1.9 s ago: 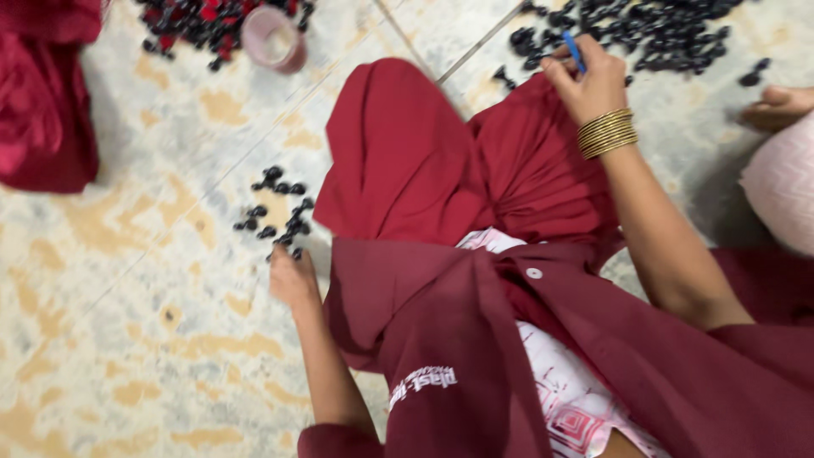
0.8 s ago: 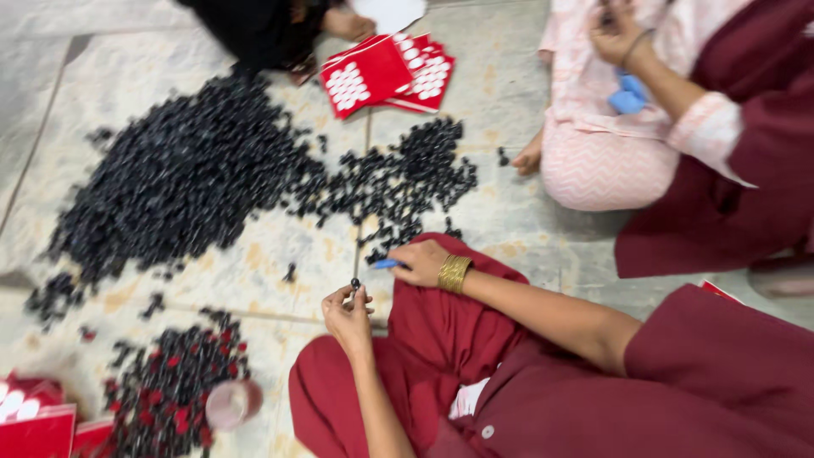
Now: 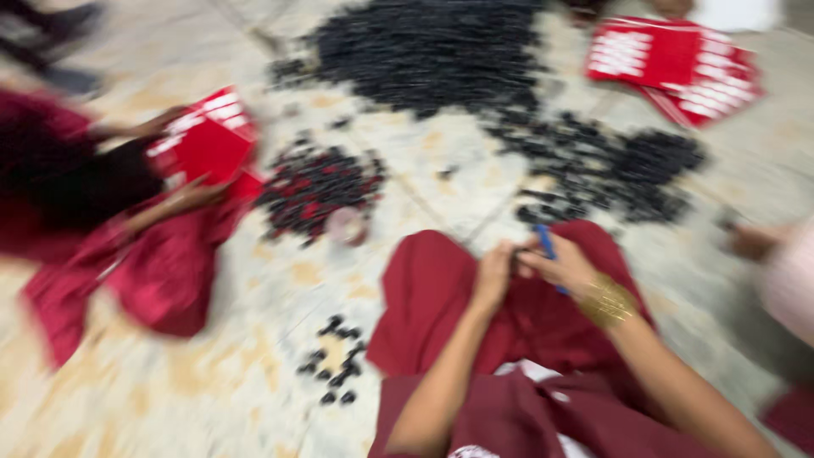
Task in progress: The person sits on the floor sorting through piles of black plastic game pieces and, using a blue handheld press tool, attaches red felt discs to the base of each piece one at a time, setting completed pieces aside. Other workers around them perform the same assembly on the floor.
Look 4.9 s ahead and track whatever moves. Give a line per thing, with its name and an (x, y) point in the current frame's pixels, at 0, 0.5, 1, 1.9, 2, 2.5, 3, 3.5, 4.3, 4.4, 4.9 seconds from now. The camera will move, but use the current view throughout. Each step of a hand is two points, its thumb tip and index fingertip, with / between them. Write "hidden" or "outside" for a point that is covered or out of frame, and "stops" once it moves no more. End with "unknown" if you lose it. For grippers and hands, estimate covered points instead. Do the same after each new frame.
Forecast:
blue handheld tool: (547, 247) (537, 254) (542, 258) (544, 231) (552, 225) (539, 237) (553, 227) (547, 220) (554, 222) (555, 223) (547, 238)
black plastic chess pawn: (515, 258) (507, 254) (513, 261) (481, 260) (458, 267) hidden hidden hidden hidden hidden hidden
black plastic chess pawn: (448, 172) (448, 172) (448, 172) (448, 172) (448, 172) (449, 171) (450, 170) (451, 169) (490, 225) (498, 231) (529, 253)
left hand: (507, 241)/(525, 256) (497, 235)/(508, 260) (503, 243)/(511, 262) (471, 241)/(473, 267) (443, 256)/(451, 260) (333, 344)/(322, 351) (317, 349)/(314, 347) (441, 175)/(443, 164) (489, 222)/(495, 215) (495, 230)/(502, 222) (519, 245)/(529, 241)
right hand: (523, 258)/(520, 254) (515, 254)/(510, 247) (521, 259)/(516, 255) (523, 235)/(526, 239) (530, 230)/(533, 231) (527, 243)/(525, 240) (548, 233)/(549, 228) (541, 220)/(547, 217) (545, 223)/(551, 220) (545, 227)/(546, 221) (529, 249)/(531, 235)

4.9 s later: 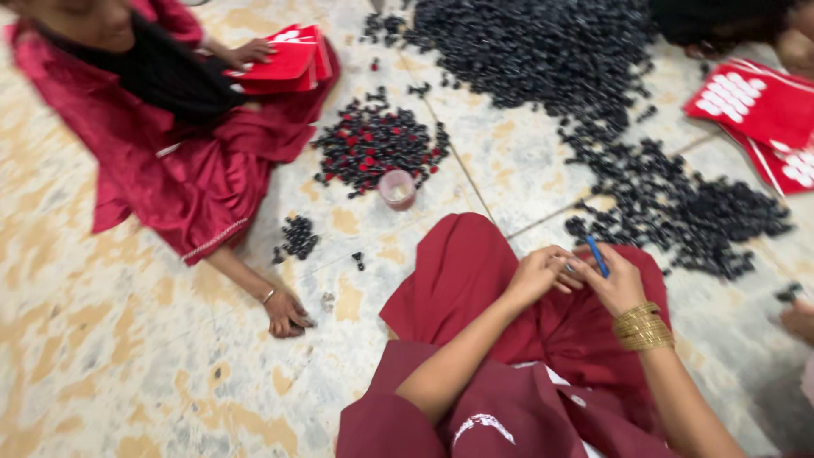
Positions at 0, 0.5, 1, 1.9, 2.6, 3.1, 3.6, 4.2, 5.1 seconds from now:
blue handheld tool: (596, 257) (606, 274) (614, 271) (621, 303) (617, 296) (608, 305) (604, 313) (604, 290) (607, 249)
black plastic chess pawn: (568, 268) (578, 279) (582, 281) (589, 294) (586, 292) (588, 295) (588, 294) (547, 283) (331, 300)
left hand: (563, 257)/(574, 255) (566, 284)/(576, 276) (564, 288)/(571, 278) (577, 300)/(584, 288) (570, 295)/(582, 283) (573, 296)/(584, 285) (571, 294)/(583, 286) (538, 288)/(541, 275) (336, 298)/(323, 288)
right hand: (574, 262)/(579, 250) (584, 283)/(580, 276) (594, 274)/(580, 277) (603, 309)/(622, 304) (607, 299)/(608, 290) (581, 315)/(624, 315) (586, 317)/(601, 313) (581, 279)/(580, 285) (605, 255)/(597, 239)

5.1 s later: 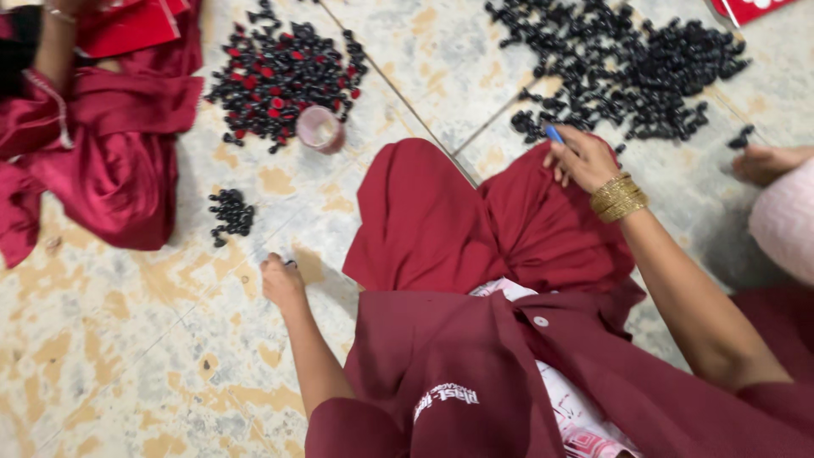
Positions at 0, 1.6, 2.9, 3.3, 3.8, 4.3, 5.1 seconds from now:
blue handheld tool: (556, 136) (547, 131) (563, 146) (553, 171) (556, 172) (571, 169) (563, 168)
black plastic chess pawn: hidden hidden (505, 162) (527, 180) (517, 198) (259, 273) (250, 281)
left hand: (295, 261)/(278, 255) (498, 17)/outside (499, 151)/(500, 154) (511, 180)/(523, 172) (519, 200)/(527, 182) (261, 272)/(265, 267) (438, 119)/(446, 99)
right hand: (553, 144)/(544, 127) (547, 135)/(551, 126) (537, 157)/(542, 142) (523, 185)/(522, 170) (538, 184)/(530, 187) (556, 181)/(557, 177) (547, 164)/(555, 169)

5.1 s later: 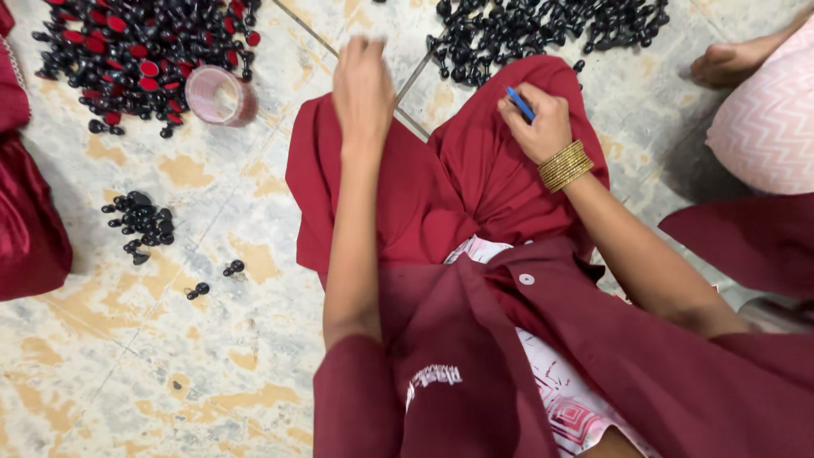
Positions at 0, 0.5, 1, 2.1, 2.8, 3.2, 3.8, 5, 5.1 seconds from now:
blue handheld tool: (520, 104) (511, 108) (522, 112) (512, 107) (506, 99) hidden hidden (492, 148) (495, 146)
black plastic chess pawn: hidden (390, 41) (445, 117) (235, 294) stops
left hand: (370, 65)/(374, 37) (393, 41)/(394, 29) (424, 111)/(437, 100) (237, 284)/(211, 307) outside (506, 273)/(501, 241) (453, 158)/(455, 145) (457, 175)/(467, 156) (461, 175)/(471, 161)

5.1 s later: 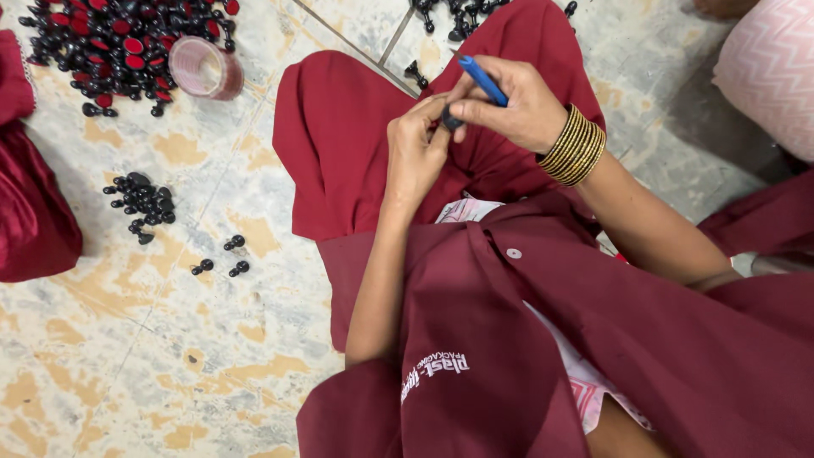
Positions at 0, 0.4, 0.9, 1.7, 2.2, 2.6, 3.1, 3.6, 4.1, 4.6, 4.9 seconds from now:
blue handheld tool: (482, 80) (459, 83) outside (477, 37) (468, 52) (444, 74) (440, 20) (402, 57) (461, 36) (454, 60) (448, 71)
black plastic chess pawn: (452, 116) (411, 121) (266, 256) stops
black plastic chess pawn: hidden hidden hidden (445, 63) (437, 76) (418, 93) (280, 177) (239, 210) stops
black plastic chess pawn: (415, 73) (415, 73) (415, 73) (415, 73) (415, 73) (415, 73) (415, 73) (418, 64) (436, 61) (430, 79) (431, 86)
left hand: (450, 118)/(459, 102) (412, 131)/(403, 121) (265, 253)/(256, 255) (440, 72)/(431, 49) (438, 79)/(433, 65) (413, 79)/(417, 76) (292, 180)/(293, 171) (247, 199)/(223, 204) (368, 104)/(370, 93) (429, 83)/(421, 70) (429, 82)/(423, 79)
right hand: (457, 109)/(457, 98) (455, 98)/(448, 94) (411, 4)/outside (450, 65)/(447, 48) (448, 74)/(444, 56) (433, 83)/(424, 75) (438, 52)/(426, 28) (415, 67)/(414, 47) (425, 67)/(427, 54) (441, 78)/(428, 62) (443, 83)/(427, 68)

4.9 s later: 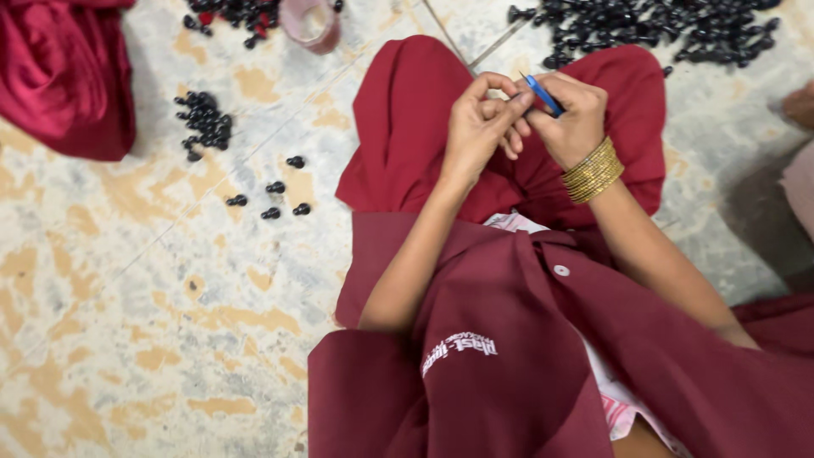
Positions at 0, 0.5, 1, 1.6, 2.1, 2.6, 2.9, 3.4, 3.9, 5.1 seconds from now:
blue handheld tool: (542, 94) (521, 59) (492, 19) (529, 25) (534, 80) (536, 88) (530, 98) (504, 117) (576, 81) (589, 46)
black plastic chess pawn: (524, 102) (393, 122) (317, 158) (314, 164) stops
black plastic chess pawn: (519, 14) (519, 14) (518, 21) (518, 29) (514, 82) (511, 91) (507, 102) (455, 121) hidden (272, 160)
black plastic chess pawn: hidden hidden hidden hidden hidden hidden hidden (498, 75) (498, 75) outside
left hand: (520, 98)/(515, 94) (392, 135)/(388, 118) (325, 149)/(320, 145) (359, 140)/(343, 127) (518, 76)/(520, 70) (509, 90)/(518, 78) (505, 91)/(513, 88) (460, 127)/(455, 109) (289, 181)/(275, 180) outside
right hand: (533, 104)/(523, 85) (511, 76)/(511, 44) (510, 24)/(500, 10) (508, 42)/(515, 26) (523, 97)/(521, 76) (523, 98)/(521, 82) (522, 108)/(518, 91) (488, 130)/(489, 113) (563, 94)/(563, 92) (584, 47)/(591, 44)

